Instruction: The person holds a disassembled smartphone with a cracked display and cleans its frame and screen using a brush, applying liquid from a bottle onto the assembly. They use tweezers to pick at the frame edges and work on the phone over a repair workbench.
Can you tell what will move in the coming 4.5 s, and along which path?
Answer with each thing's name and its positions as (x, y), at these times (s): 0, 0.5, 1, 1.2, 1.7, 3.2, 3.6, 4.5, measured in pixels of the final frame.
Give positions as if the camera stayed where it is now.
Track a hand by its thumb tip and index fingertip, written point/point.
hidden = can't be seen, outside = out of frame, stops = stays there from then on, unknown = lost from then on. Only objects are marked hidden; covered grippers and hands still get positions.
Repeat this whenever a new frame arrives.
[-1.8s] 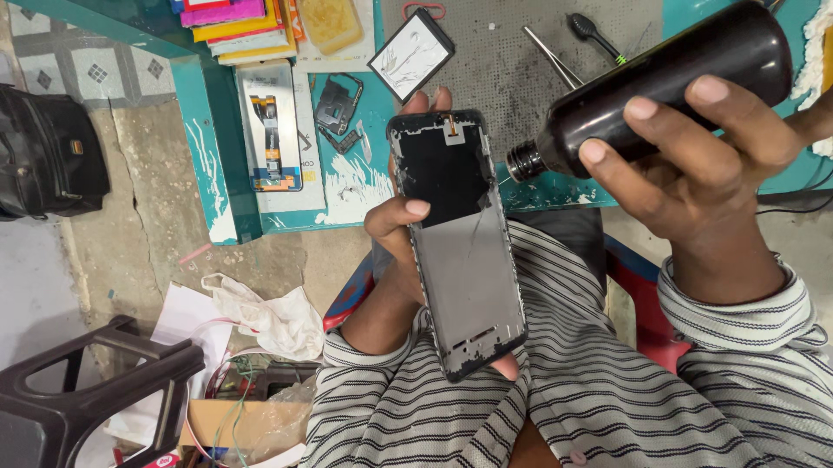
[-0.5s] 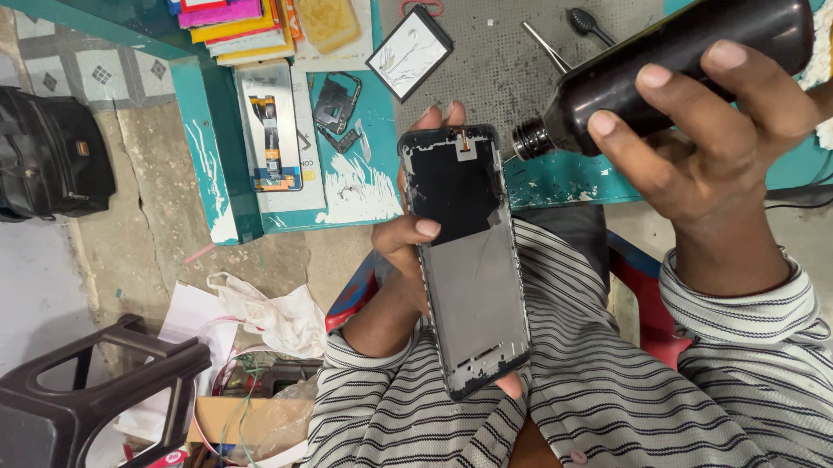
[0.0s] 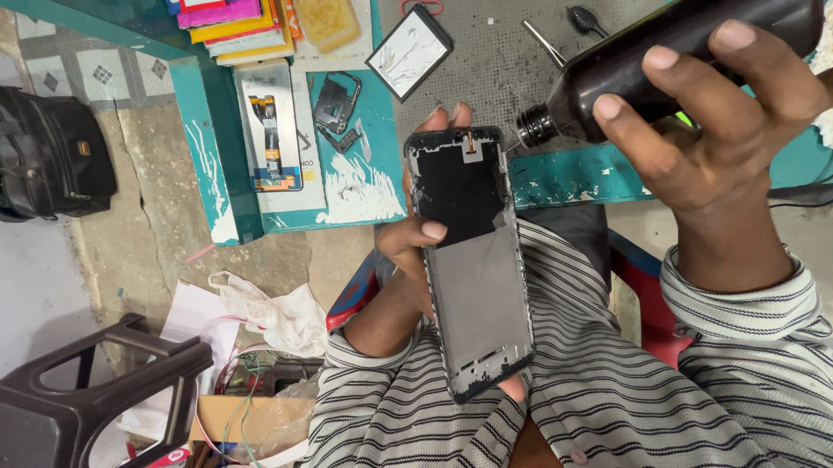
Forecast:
disassembled smartphone frame: (469, 263) (474, 267) (478, 271) (481, 271) (479, 265) (473, 141) (485, 103) (483, 102)
dark bottle: (677, 65) (682, 61) (684, 57) (684, 55) (692, 56) (728, 55) stops
metal tweezers: (547, 45) (547, 45) (547, 45) (547, 45) (547, 45) (547, 45) (663, 21) hidden
left hand: (510, 325)/(435, 227) (518, 345)/(445, 236) (502, 284)/(450, 197) (519, 350)/(449, 241) (492, 282)/(441, 177) (533, 203)/(462, 104) (523, 187)/(481, 63) (519, 190)/(482, 59)
right hand: (609, 99)/(603, 111) (622, 95)/(609, 105) (623, 90)/(613, 104) (619, 90)/(612, 103) (689, 90)/(726, 42) (606, 125)/(616, 119) (613, 128)/(650, 109) (594, 93)/(622, 61)

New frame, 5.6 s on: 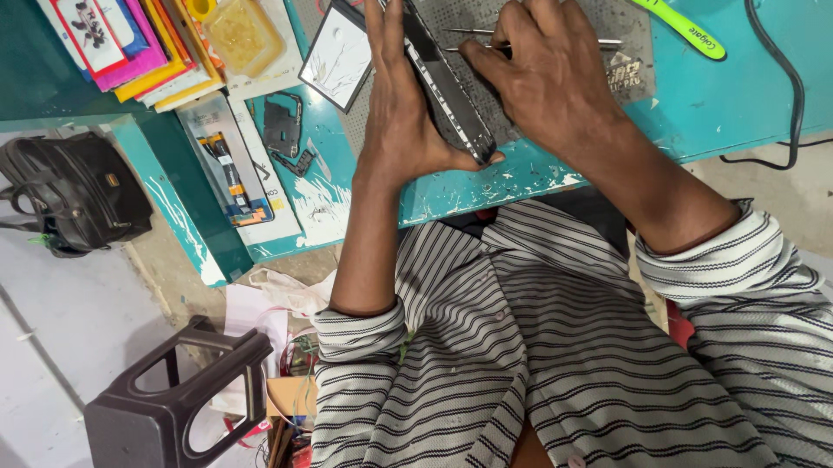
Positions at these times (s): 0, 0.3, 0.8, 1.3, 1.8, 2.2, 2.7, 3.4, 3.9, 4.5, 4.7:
metal tweezers: (536, 39) (533, 38) (531, 34) (532, 46) (522, 6) (533, 3) (569, 10) (519, 36) (528, 57) (533, 71) (531, 74)
right hand: (491, 69)/(473, 42) (490, 67)/(472, 43) (485, 66)/(471, 37) (481, 67)/(470, 39) (459, 31)/(451, 8) (475, 32)/outside (460, 29)/(447, 4) (474, 59)/(465, 32) (481, 76)/(469, 51) (487, 89)/(473, 62) (488, 93)/(472, 65)

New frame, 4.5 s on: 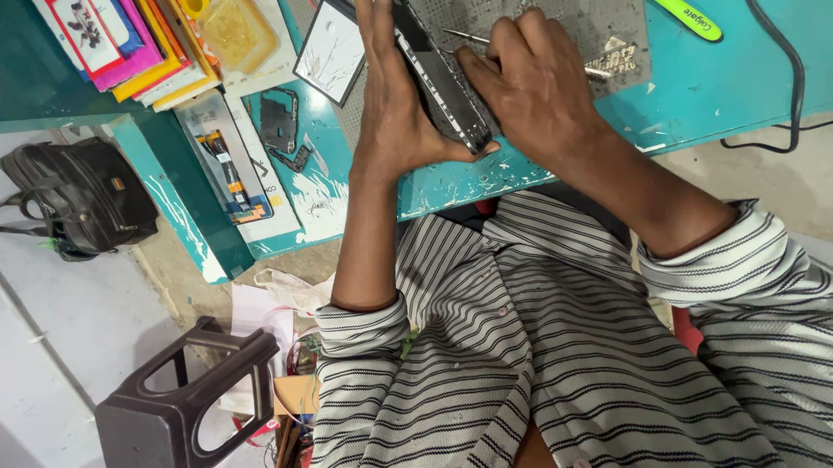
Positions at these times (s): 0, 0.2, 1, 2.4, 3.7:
metal tweezers: (526, 52) (524, 55) (528, 62) (538, 90) (542, 102)
right hand: (483, 76)/(468, 49) (484, 80)/(467, 52) (488, 83)/(470, 58) (496, 109)/(482, 80) (506, 124)/(483, 91)

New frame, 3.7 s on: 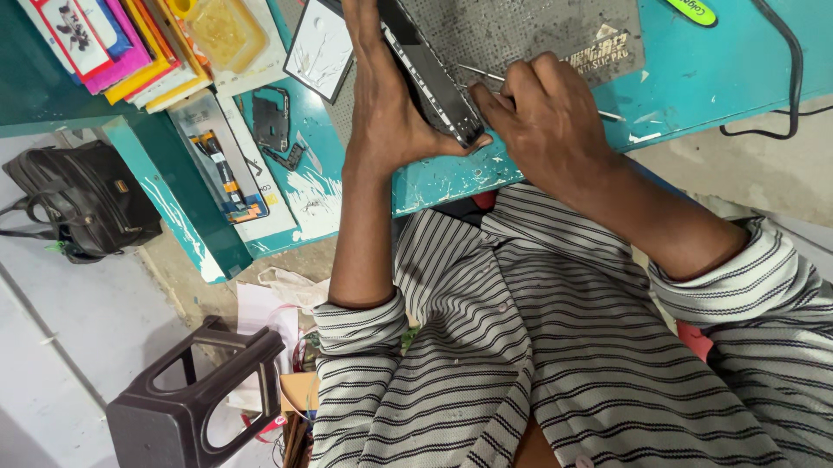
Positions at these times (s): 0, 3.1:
right hand: (502, 116)/(478, 83) (466, 35)/(445, 15)

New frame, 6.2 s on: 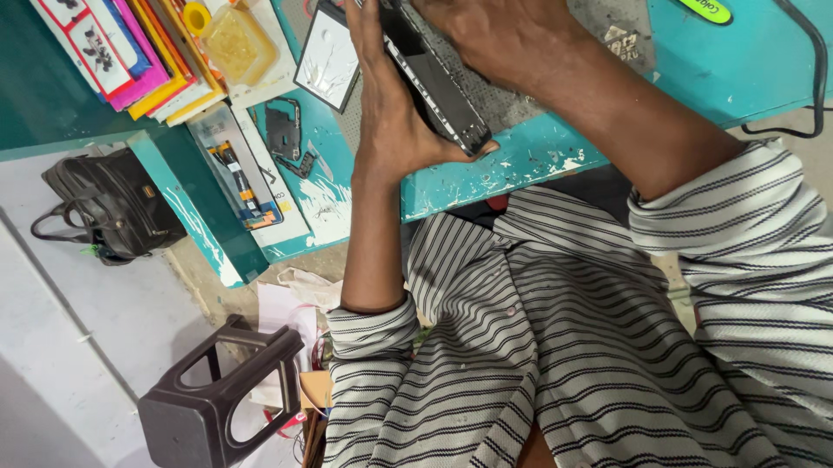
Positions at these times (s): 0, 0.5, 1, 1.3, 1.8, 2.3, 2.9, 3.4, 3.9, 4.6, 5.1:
disassembled smartphone frame: (432, 75) (431, 75) (430, 77) (429, 77) (430, 80) (430, 79) (431, 80) (431, 82) (431, 83) (431, 84) (390, 92)
metal tweezers: hidden hidden (508, 19) (522, 40) (523, 51) (526, 54) (523, 56) (532, 72) (538, 87) (567, 129) (545, 58)
left hand: (500, 148)/(364, 1) (493, 146)/(366, 3) (491, 148)/(373, 11) (492, 145)/(367, 12) (493, 145)/(366, 11) (493, 142)/(368, 12) (493, 145)/(371, 14) (492, 145)/(369, 16) (489, 146)/(372, 17) (482, 148)/(369, 24) (485, 167)/(310, 49)

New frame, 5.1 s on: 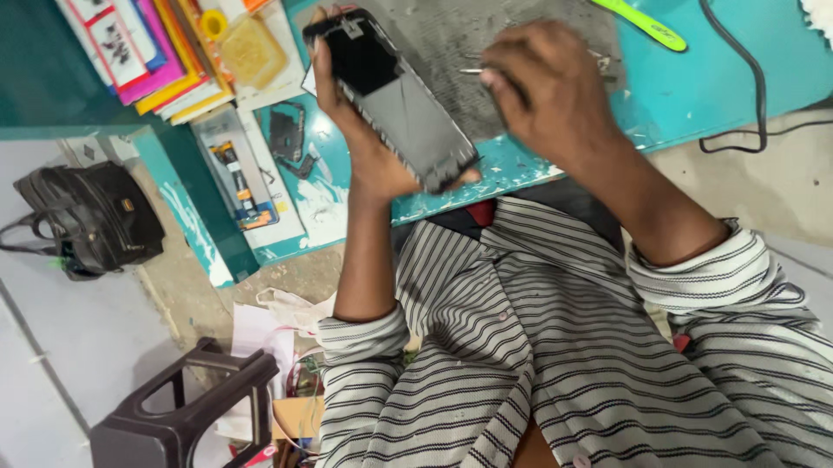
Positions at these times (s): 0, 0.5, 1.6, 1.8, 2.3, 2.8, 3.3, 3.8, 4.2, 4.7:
disassembled smartphone frame: (391, 99) (402, 187) (405, 185) (397, 186) (399, 186) (421, 173) (428, 193) (439, 207) (455, 216) (453, 220)
green and black toothbrush: (631, 14) hidden (576, 145) (577, 162) (533, 205) (554, 119) (540, 185) (556, 181) (571, 141) (576, 180)
left hand: (476, 174)/(319, 54) (403, 194)/(313, 116) (478, 234)/(364, 186) (465, 213)/(350, 181) (359, 198)/(306, 122) (511, 218)/(373, 169) (490, 223)/(381, 184) (491, 242)/(383, 180) (492, 252)/(397, 203) (409, 246)/(369, 153)

